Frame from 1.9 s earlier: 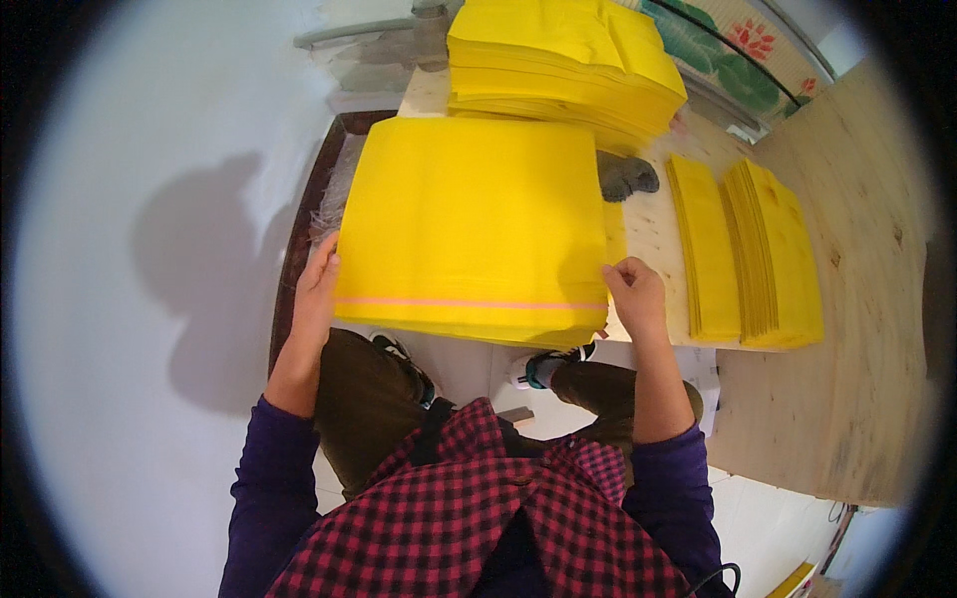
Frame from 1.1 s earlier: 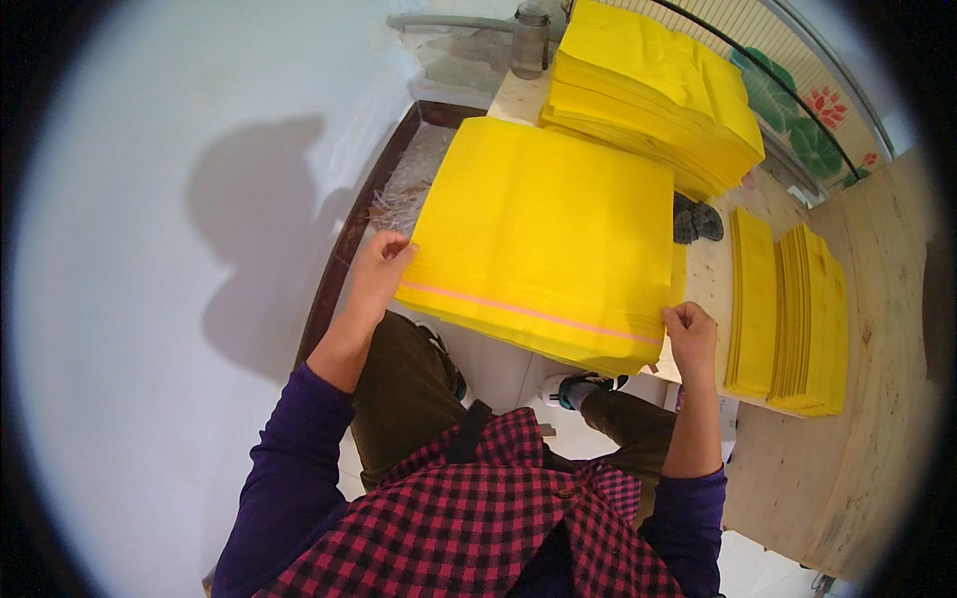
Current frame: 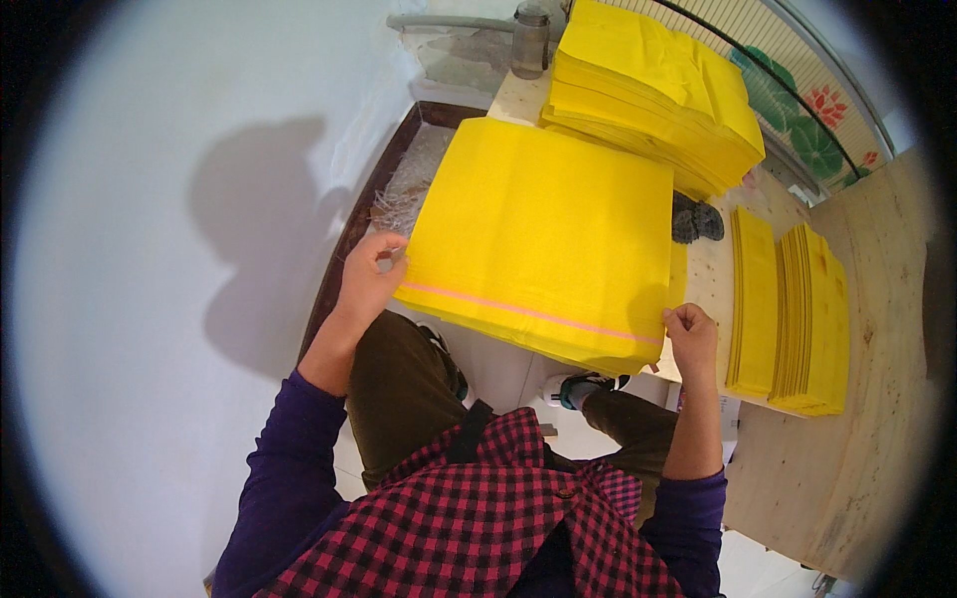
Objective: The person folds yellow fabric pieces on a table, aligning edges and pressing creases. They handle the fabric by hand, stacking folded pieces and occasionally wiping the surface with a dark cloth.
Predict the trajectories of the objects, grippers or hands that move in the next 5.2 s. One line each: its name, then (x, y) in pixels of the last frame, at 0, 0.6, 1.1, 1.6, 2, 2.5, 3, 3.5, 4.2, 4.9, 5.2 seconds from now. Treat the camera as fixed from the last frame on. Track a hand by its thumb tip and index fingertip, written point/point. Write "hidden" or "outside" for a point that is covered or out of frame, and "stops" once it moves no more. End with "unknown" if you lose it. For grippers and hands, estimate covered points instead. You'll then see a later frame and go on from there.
yellow fabric sheets with pink stripe: (540, 236) (543, 237) (549, 235) (554, 233) (543, 234) (556, 235) (568, 235) stops
left hand: (403, 258)/(403, 245) (451, 280)/(457, 267) (444, 281)/(452, 271) (423, 243)/(427, 220) (399, 217)/(422, 209) (413, 230)/(415, 211) (564, 282)/(572, 250) (608, 311)/(615, 280) (606, 341)/(620, 286) (608, 344)/(623, 289) (612, 322)/(621, 284)
right hand: (667, 311)/(671, 324) (668, 311)/(672, 325) (669, 313)/(672, 324) (686, 301)/(679, 299) (694, 302)/(680, 289) (697, 307)/(681, 294) (701, 342)/(690, 348) (665, 344)/(668, 337) (628, 350)/(656, 318) (653, 323)/(655, 302) (654, 295)/(654, 283)

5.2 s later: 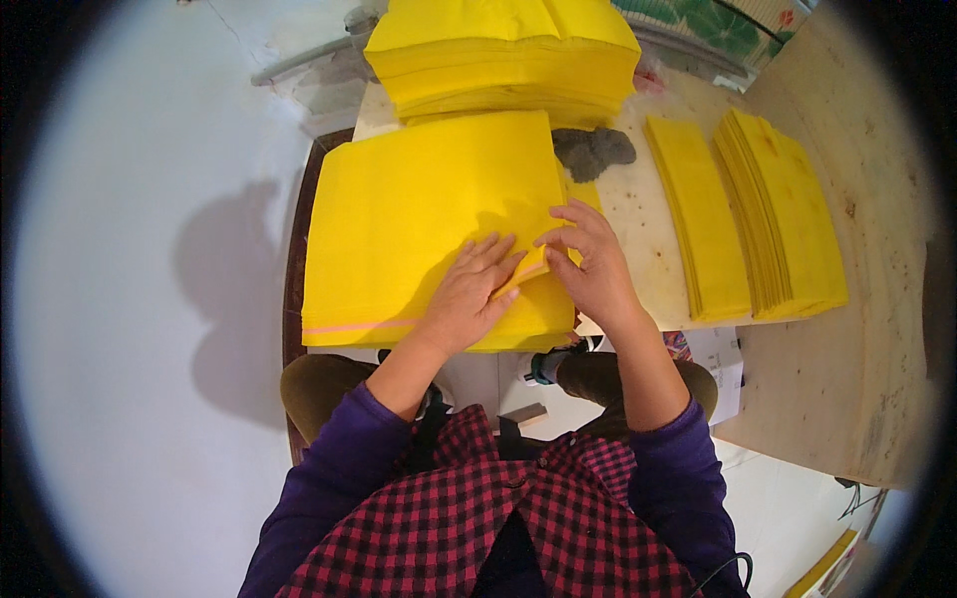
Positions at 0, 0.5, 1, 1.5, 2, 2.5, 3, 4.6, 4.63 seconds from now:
left hand: (519, 296)/(519, 252) (508, 283)/(515, 251) (507, 284)/(511, 256) (505, 274)/(509, 245) (505, 270)/(509, 240) (511, 288)/(516, 245) (503, 276)/(511, 242) stops
right hand: (555, 252)/(549, 240) (613, 180)/(618, 172) (587, 151)/(598, 154) (600, 228)/(599, 221) (564, 288)/(564, 276) (550, 249)/(553, 243) (563, 290)/(563, 276) stops

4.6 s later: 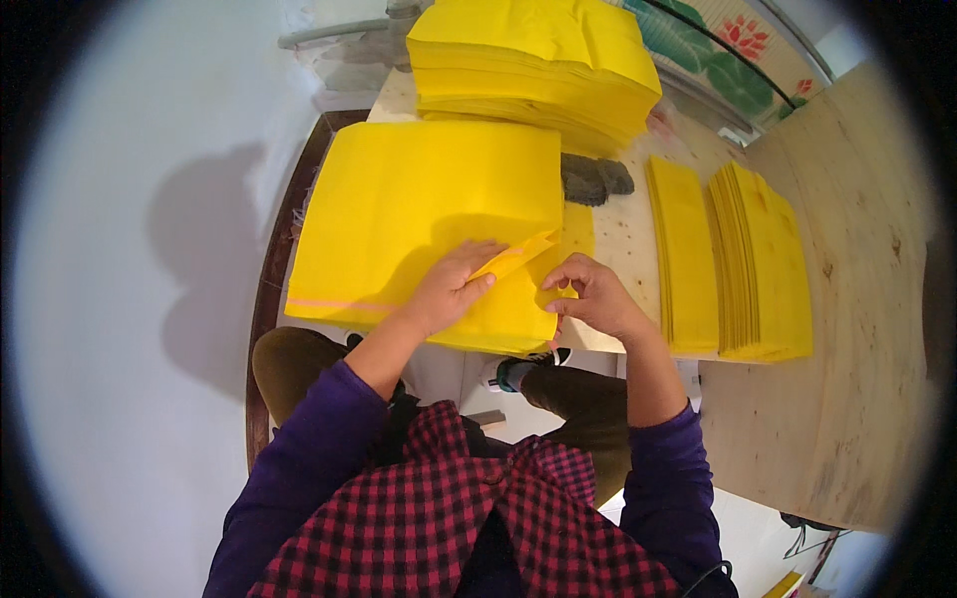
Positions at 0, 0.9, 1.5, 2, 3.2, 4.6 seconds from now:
left hand: (495, 279)/(505, 249) (501, 294)/(509, 255) (493, 284)/(508, 255) (498, 302)/(511, 259) (494, 296)/(510, 263) (501, 311)/(511, 262)
right hand: (552, 297)/(553, 285) (547, 284)/(550, 276) (551, 307)/(552, 296) (545, 272)/(549, 267) (555, 274)/(559, 265) (551, 279)/(556, 275)

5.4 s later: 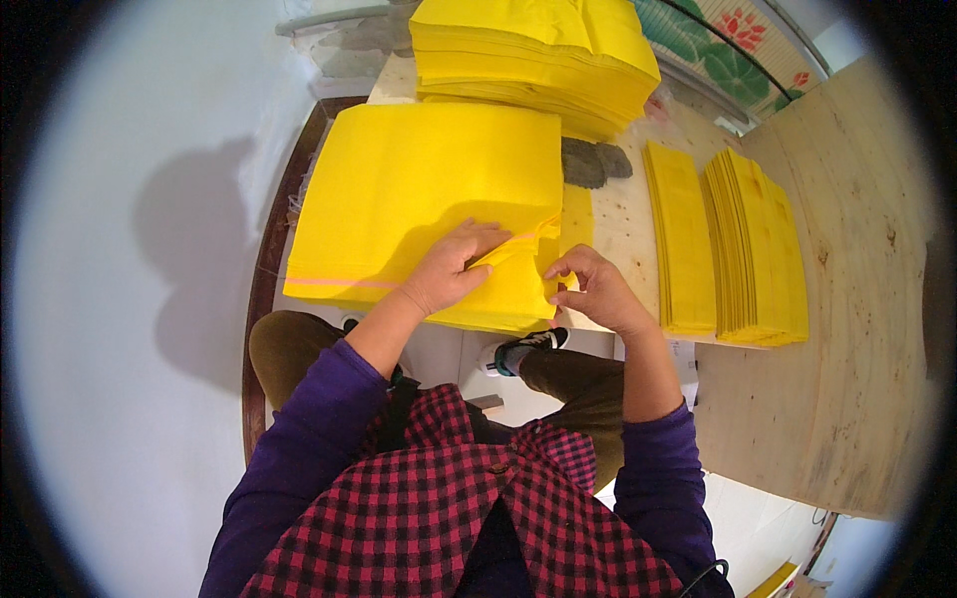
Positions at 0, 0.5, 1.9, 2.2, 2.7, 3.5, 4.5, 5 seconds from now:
right hand: (553, 297)/(552, 279) (567, 266)/(569, 265) (560, 299)/(561, 281) (552, 293)/(554, 286) (551, 266)/(555, 264) (552, 234)/(541, 235) (550, 285)/(553, 277) (541, 256)/(546, 248)

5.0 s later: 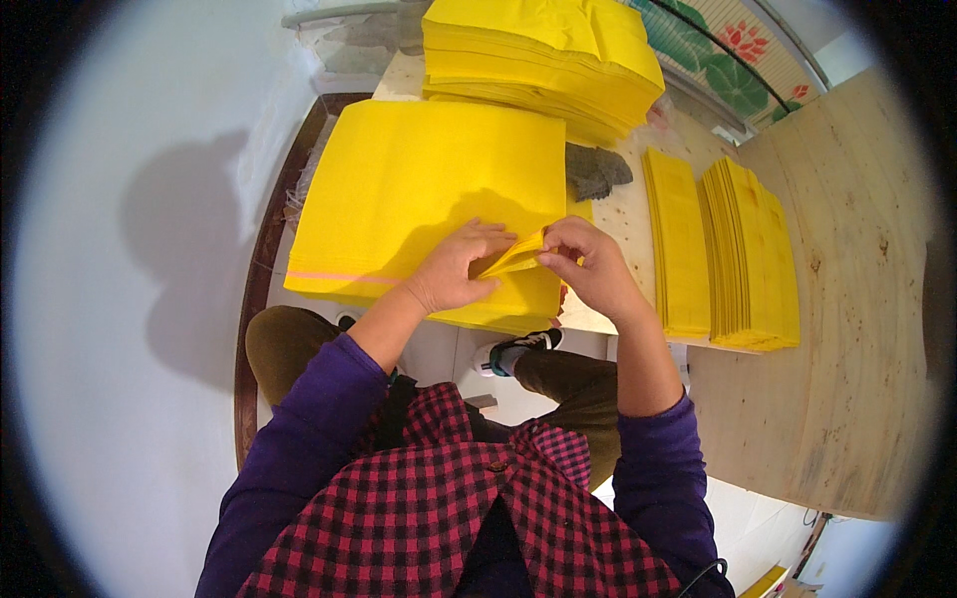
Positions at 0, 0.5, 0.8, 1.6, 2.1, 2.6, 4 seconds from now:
left hand: (497, 282)/(515, 240) (489, 271)/(511, 241) (494, 273)/(513, 242) (498, 265)/(513, 241) (500, 271)/(515, 248) (502, 278)/(520, 254) (307, 226)/(313, 216)
right hand: (545, 258)/(550, 251) (554, 300)/(552, 283) (555, 282)/(555, 277) (567, 261)/(570, 256) (566, 269)/(573, 224) (553, 263)/(540, 248) (554, 252)/(550, 247)

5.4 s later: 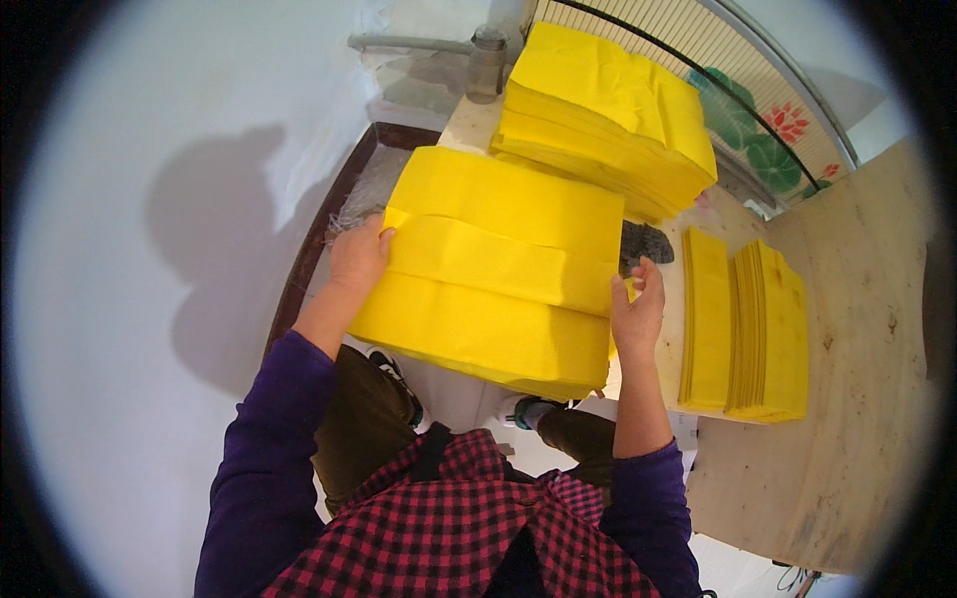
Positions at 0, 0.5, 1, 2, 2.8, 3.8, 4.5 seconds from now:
left hand: (389, 230)/(377, 232) (390, 230)/(376, 231) (390, 230)/(375, 230) (534, 280)/(520, 241) unknown
right hand: (615, 280)/(636, 260) (413, 261)/(451, 221) (530, 276)/(577, 250) (534, 280)/(582, 254) (423, 284)/(465, 239) (510, 285)/(545, 255) (585, 314)/(601, 294)

